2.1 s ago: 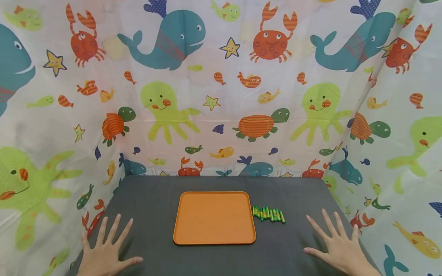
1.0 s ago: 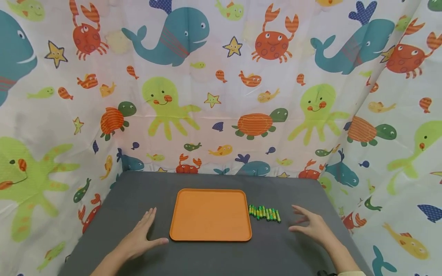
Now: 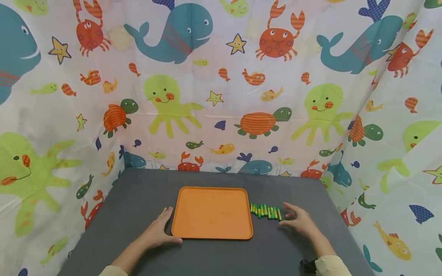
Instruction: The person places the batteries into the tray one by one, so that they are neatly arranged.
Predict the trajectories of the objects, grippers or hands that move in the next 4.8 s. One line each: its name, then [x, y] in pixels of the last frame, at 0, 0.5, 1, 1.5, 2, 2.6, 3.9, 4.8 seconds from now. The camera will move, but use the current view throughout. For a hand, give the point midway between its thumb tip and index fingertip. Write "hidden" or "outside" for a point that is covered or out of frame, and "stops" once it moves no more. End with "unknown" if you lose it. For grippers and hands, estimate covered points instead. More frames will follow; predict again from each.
green and yellow battery: [280, 215] [280, 215] [280, 215] [280, 214] [281, 209] [270, 198] [240, 192] [222, 195]
right hand: [282, 211] [277, 212] [277, 214] [280, 213] [281, 208] [269, 198] [240, 192] [222, 195]

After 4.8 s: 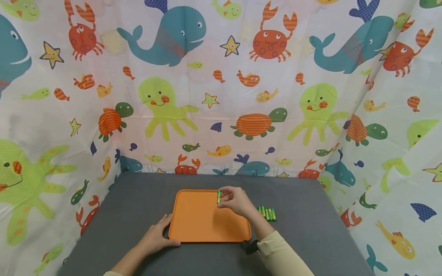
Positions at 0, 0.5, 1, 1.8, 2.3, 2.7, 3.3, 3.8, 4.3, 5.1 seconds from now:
green and yellow battery: [219, 197] [209, 197] [202, 206] [196, 213] stops
right hand: [219, 197] [209, 198] [203, 205] [196, 212] [197, 211] [197, 209] [203, 204] [210, 201] [222, 197] [247, 191]

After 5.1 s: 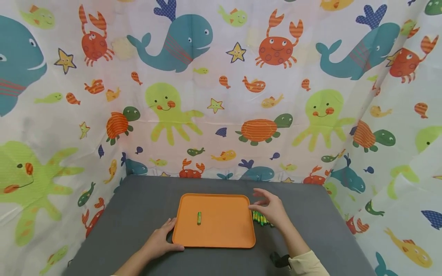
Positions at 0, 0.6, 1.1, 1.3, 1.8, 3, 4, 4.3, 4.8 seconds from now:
green and yellow battery: [279, 221] [279, 221] [279, 221] [279, 221] [279, 221] [280, 217] [259, 205] [249, 203] [235, 201]
right hand: [251, 197] [266, 206] [277, 217] [279, 220] [278, 220] [280, 217] [259, 205] [249, 203] [236, 201]

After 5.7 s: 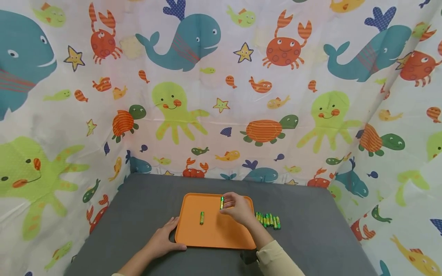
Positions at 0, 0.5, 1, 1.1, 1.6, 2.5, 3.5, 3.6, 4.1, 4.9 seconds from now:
green and yellow battery: [222, 202] [213, 208] [206, 215] stops
right hand: [222, 203] [215, 208] [208, 215] [207, 215] [207, 217] [213, 209] [227, 197] [231, 197] [244, 199] [265, 200]

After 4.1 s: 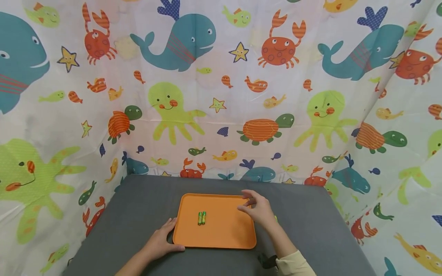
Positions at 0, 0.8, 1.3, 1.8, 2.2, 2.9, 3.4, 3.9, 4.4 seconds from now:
green and yellow battery: [276, 220] [276, 220] [276, 220] [276, 220] [276, 221] [281, 220] [279, 213] [273, 209] [261, 207]
right hand: [241, 198] [262, 199] [272, 208] [278, 216] [276, 221] [281, 219] [279, 212] [273, 209] [262, 206]

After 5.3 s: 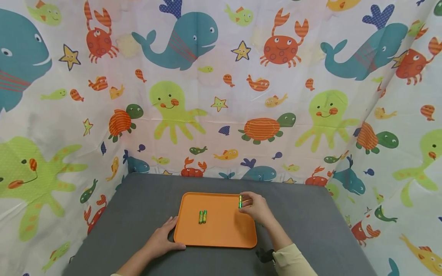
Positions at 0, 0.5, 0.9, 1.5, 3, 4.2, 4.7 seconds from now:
green and yellow battery: [240, 202] [228, 206] [221, 208] [210, 214] stops
right hand: [241, 201] [229, 205] [222, 208] [212, 213] [212, 213] [231, 204] [250, 206]

